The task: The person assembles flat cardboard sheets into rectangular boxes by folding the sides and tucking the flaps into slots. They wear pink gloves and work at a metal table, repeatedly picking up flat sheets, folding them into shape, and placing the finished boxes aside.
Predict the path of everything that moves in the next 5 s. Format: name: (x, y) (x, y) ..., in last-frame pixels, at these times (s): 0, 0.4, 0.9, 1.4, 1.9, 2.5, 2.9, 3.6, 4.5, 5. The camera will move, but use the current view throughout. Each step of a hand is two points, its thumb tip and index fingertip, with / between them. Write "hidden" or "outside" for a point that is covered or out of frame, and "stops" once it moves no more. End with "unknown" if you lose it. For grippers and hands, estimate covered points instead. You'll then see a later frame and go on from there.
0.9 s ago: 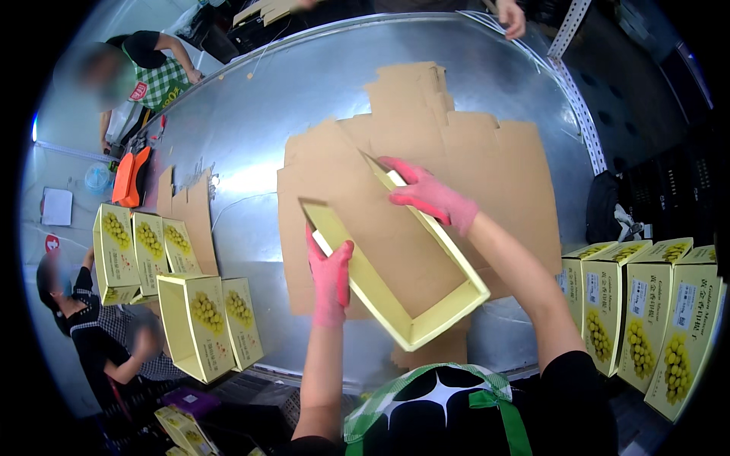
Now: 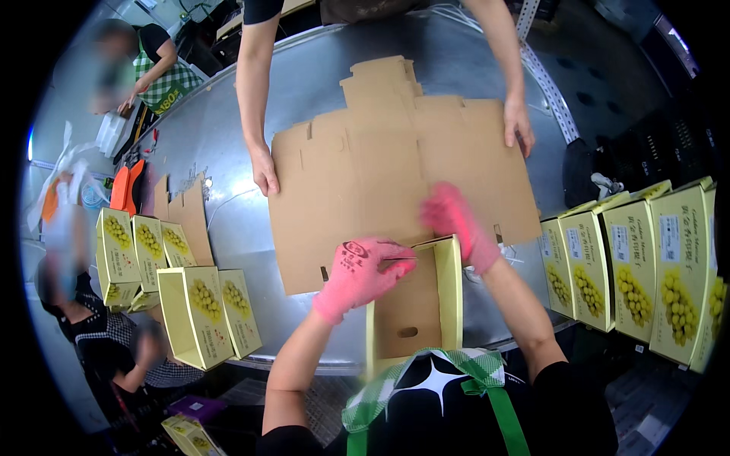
yellow cardboard grape box: (413, 306) (409, 331) (404, 354) (407, 350) (411, 321) (401, 313) (403, 320) (403, 321) (407, 312) (415, 308)
left hand: (408, 269)/(408, 255) (391, 292)/(392, 278) (345, 300)/(311, 291) (350, 308)/(372, 294) (382, 281)/(378, 259) (413, 267)/(400, 227) (403, 254)/(402, 244) (408, 250)/(406, 245) (413, 251)/(409, 236) (353, 260)/(358, 244)
right hand: (437, 191)/(430, 188) (419, 215)/(406, 214) (447, 242)/(428, 277) (429, 272)/(414, 265) (414, 270)/(414, 255) (417, 246)/(413, 237) (414, 265)/(415, 252) (421, 299)/(419, 250) (426, 282)/(428, 240) (384, 279)/(364, 248)

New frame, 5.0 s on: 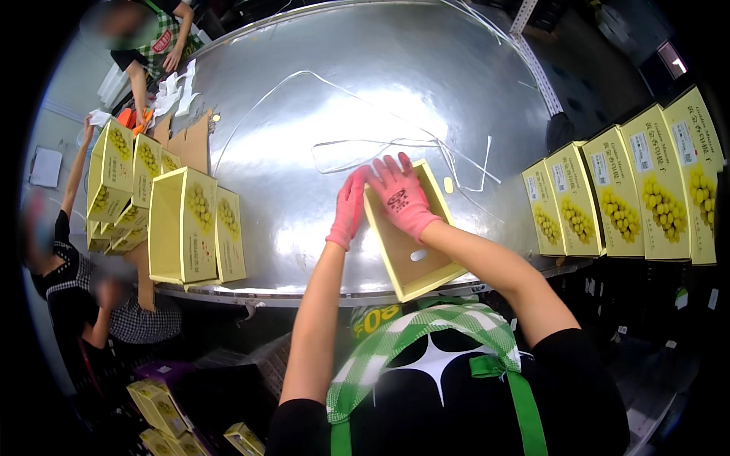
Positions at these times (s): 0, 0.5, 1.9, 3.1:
yellow cardboard grape box: (413, 233) (414, 230) (413, 223) (384, 196)
left hand: (359, 174)/(363, 167) (359, 181)/(374, 184) (341, 178)/(353, 169) (362, 226)/(353, 207)
right hand: (384, 204)/(368, 169) (379, 199)/(363, 175) (375, 188)/(360, 167) (433, 216)/(427, 188)

